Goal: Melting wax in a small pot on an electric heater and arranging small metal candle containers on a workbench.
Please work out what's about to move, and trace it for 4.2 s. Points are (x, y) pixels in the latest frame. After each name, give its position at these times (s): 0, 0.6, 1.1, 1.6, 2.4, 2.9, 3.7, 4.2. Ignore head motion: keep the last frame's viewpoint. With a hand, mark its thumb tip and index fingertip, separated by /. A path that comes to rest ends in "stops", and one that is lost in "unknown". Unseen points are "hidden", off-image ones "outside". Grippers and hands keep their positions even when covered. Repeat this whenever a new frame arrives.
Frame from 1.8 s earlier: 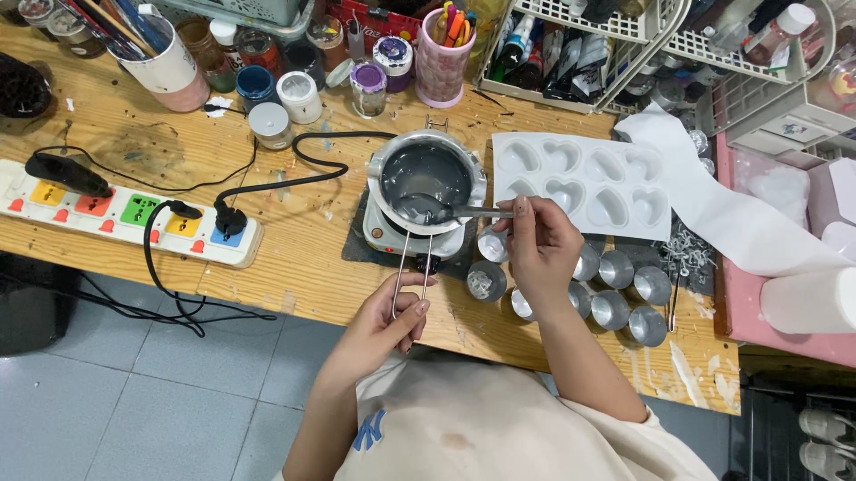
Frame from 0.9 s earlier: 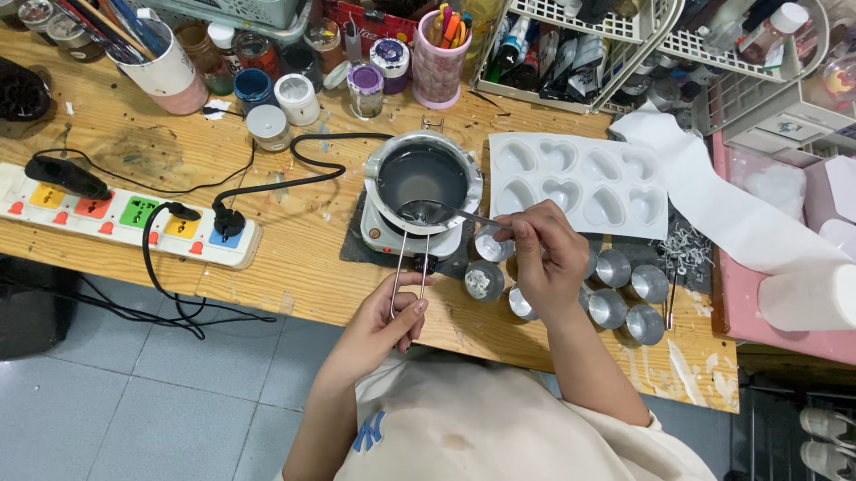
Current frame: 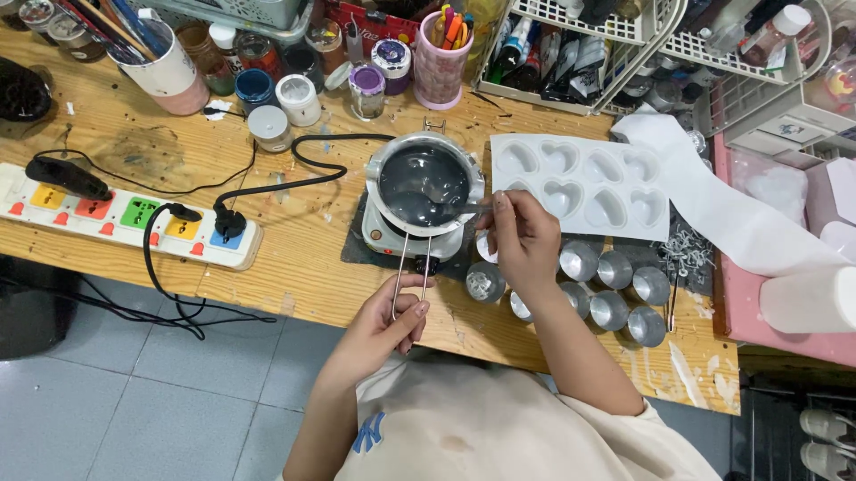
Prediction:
right hand: (499, 200)/(485, 206) (515, 206)/(500, 206) (506, 221)/(497, 222) (479, 204)/(474, 199) (502, 215)/(489, 215) (518, 221)/(502, 223) (528, 212)/(513, 211) (526, 214)/(510, 214)

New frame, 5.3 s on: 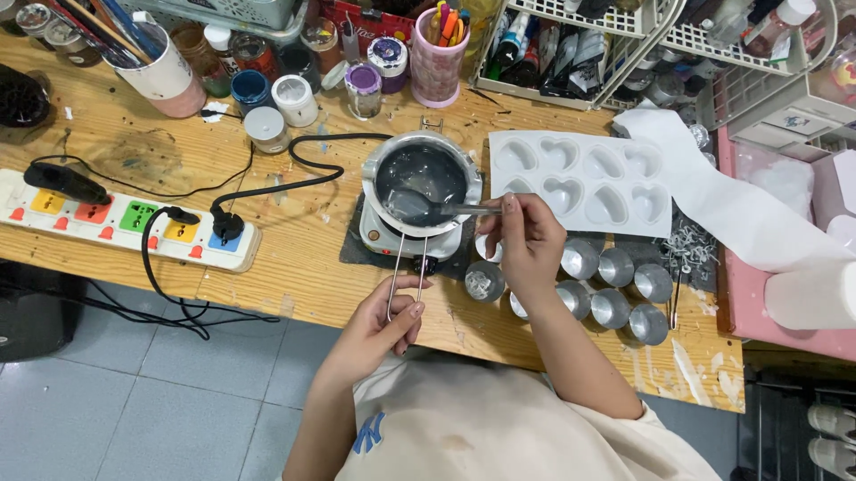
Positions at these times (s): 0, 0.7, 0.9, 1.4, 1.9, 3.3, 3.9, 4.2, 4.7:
metal spoon: (452, 208) (448, 219) (445, 219) (444, 226) (446, 228) hidden (621, 177) (467, 180) (450, 188)
small metal melting pot with wire handle: (421, 186) (419, 186) (419, 186) (420, 187) (421, 185) (399, 174) (411, 174) (417, 186) (422, 180)
left hand: (420, 309)/(428, 286) (417, 307)/(425, 287) (416, 308)/(424, 286) (417, 307)/(426, 286) (419, 306)/(428, 285) (381, 293)/(387, 270) (403, 299)/(411, 276) (414, 312)/(423, 287) (423, 306)/(432, 282)
right hand: (509, 201)/(493, 206) (501, 231)/(489, 229) (493, 238)/(486, 239) (482, 249)/(485, 251) (483, 253)/(486, 256) (797, 297)/(790, 289) (713, 231)/(691, 222) (489, 196)/(489, 192) (507, 177)/(491, 183)

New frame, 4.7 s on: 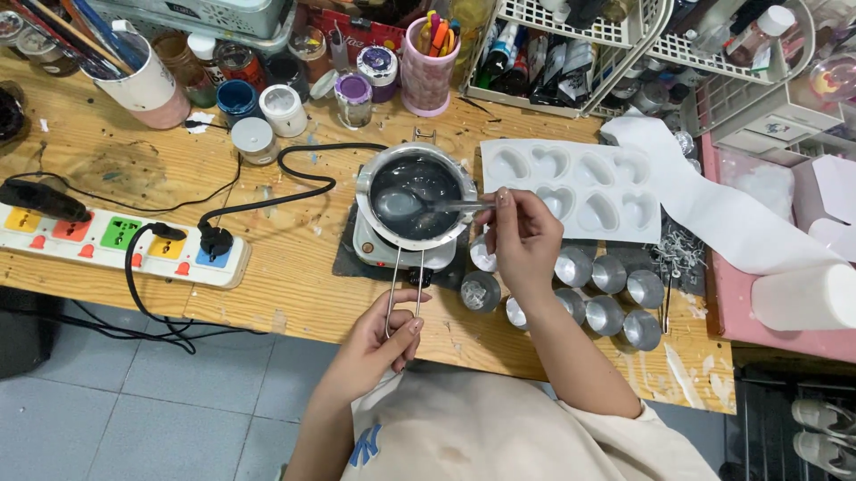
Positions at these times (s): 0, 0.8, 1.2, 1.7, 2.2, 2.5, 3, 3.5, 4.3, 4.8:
metal spoon: (444, 206) (454, 204) (467, 204) (461, 202) (440, 163) (449, 170) (454, 203) (456, 154) (400, 148) (418, 193)
left hand: (419, 324)/(427, 299) (409, 321)/(417, 295) (405, 321)/(415, 296) (405, 320)/(408, 289) (435, 306)/(446, 287) (407, 299)/(421, 288) (401, 297)/(416, 281) (397, 292)/(363, 248) (380, 285)/(364, 244) (379, 284)/(363, 246)
right hand: (501, 195)/(484, 201) (482, 209)/(470, 204) (498, 213)/(497, 208) (480, 213)/(485, 210) (450, 151)/(460, 141) (466, 172)/(470, 159) (468, 173)/(473, 172) (451, 134)/(461, 143) (383, 101)/(396, 103) (410, 166)/(424, 164)

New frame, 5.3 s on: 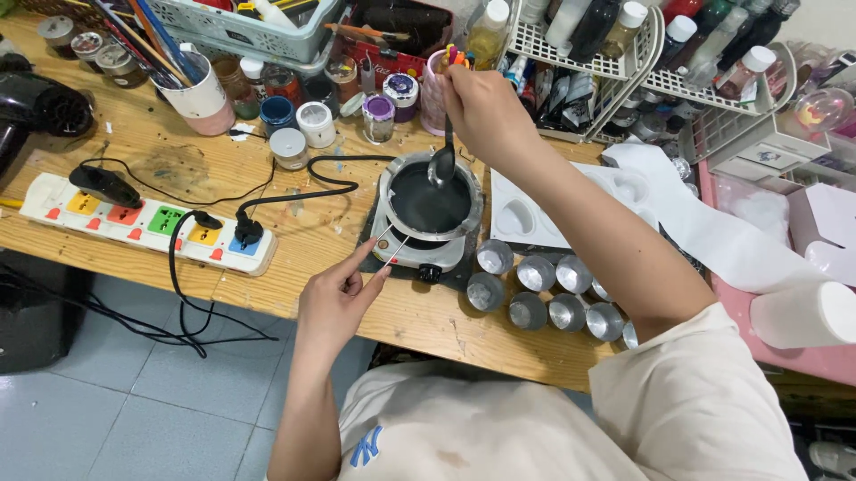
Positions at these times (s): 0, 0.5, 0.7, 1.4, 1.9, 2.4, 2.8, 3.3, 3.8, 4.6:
metal spoon: (447, 144) (395, 156) (395, 180) (443, 163) (471, 195) (458, 214) (478, 207) (477, 194) (457, 184) (477, 209)
right hand: (440, 83)/(456, 90) (357, 113)/(377, 115) (363, 160)/(378, 155) (472, 169)/(464, 162) (490, 192)/(492, 186) (469, 210)/(478, 208) (488, 212)/(506, 217) (494, 177)/(501, 186) (469, 174)/(471, 178) (503, 208)/(510, 211)

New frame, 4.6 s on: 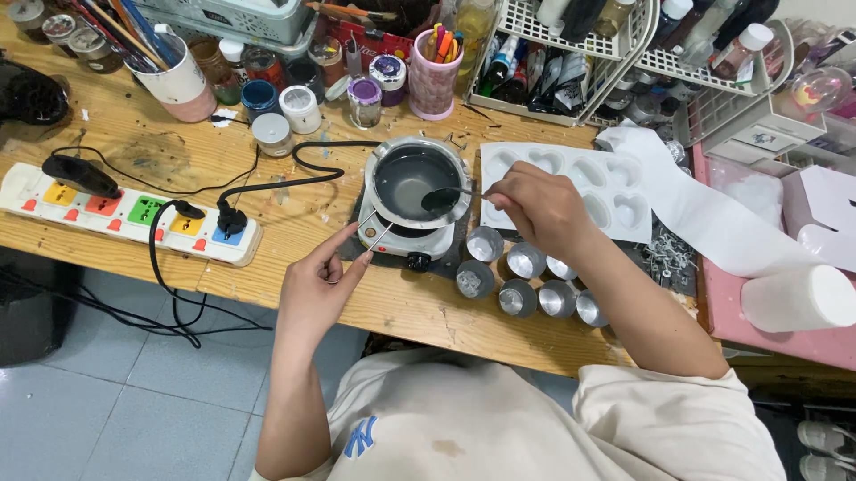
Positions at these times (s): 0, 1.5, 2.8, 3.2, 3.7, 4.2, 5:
metal spoon: (465, 194) (444, 171) (452, 192) (447, 204) (430, 214) (422, 211) (445, 193)
left hand: (368, 261)/(354, 226) (354, 283)/(331, 249) (424, 270)/(405, 282) (420, 267)/(403, 286) (422, 268)/(401, 276) (419, 267)/(400, 279) (398, 288)/(383, 288)
right hand: (492, 192)/(500, 196) (466, 175)/(474, 171) (480, 196)/(477, 190) (474, 227)/(473, 208) (457, 244)/(454, 227) (449, 244)/(448, 226) (482, 210)/(477, 194)

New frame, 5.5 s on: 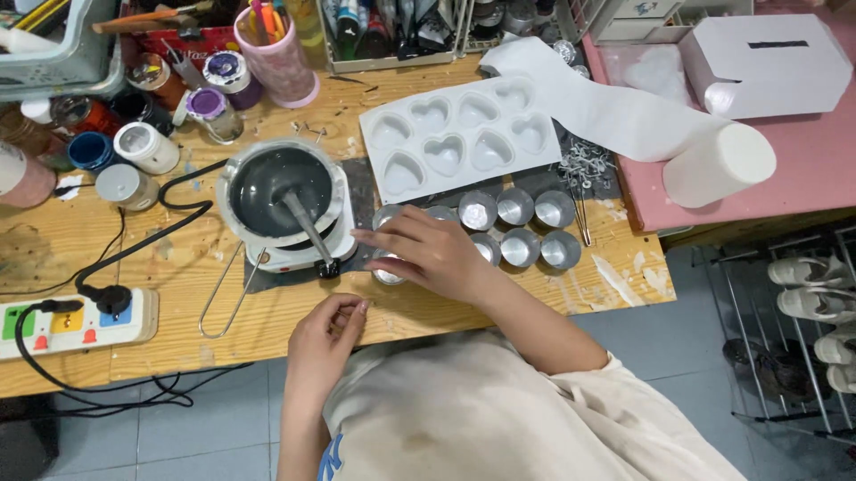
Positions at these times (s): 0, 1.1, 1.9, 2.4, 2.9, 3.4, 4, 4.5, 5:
white silicone heart mold: (459, 138) (474, 129) (478, 108) (483, 117) stops
small metal candle cup: (387, 218) (387, 218) (387, 218) (387, 218) (387, 218) (400, 211) (423, 194) (424, 190) hidden
small metal candle cup: (443, 223) (443, 223) (443, 223) (447, 223) (451, 224) (455, 224) (463, 203) (463, 185) (466, 183)
left hand: (365, 309)/(359, 303) (390, 122)/(371, 100) (398, 66)/(395, 56) (509, 180)/(509, 177) (522, 175)/(512, 174) (414, 229)/(411, 209) (441, 207)/(426, 177) (438, 207)/(425, 164) (454, 206)/(455, 179)
right hand: (372, 269)/(353, 233) (545, 96)/(556, 99) (547, 91)/(556, 89) (526, 157)/(521, 121) (537, 163)/(528, 142) (462, 244)/(454, 202) (468, 227)/(465, 188) (466, 207)/(469, 165) (507, 229)/(506, 185)

